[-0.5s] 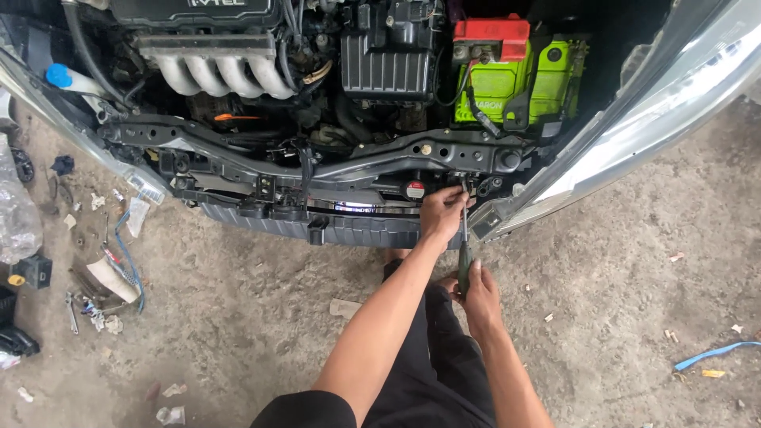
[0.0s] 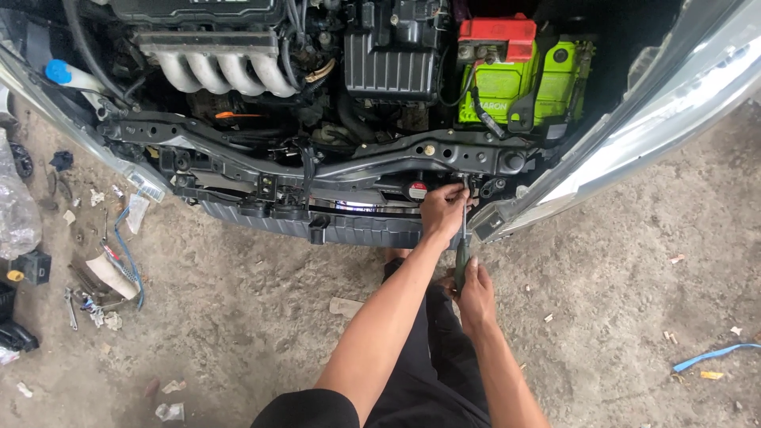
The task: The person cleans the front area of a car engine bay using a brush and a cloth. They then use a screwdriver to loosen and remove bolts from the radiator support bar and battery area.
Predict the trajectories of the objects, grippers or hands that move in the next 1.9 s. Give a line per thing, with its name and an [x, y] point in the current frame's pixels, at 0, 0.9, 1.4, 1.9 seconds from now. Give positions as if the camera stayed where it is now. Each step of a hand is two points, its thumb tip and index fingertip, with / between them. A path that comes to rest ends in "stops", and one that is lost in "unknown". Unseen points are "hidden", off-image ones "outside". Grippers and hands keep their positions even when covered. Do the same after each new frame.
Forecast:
right hand: [475, 260]/[458, 266] [454, 258]/[457, 262] [464, 258]/[451, 262] [463, 260]/[452, 264]

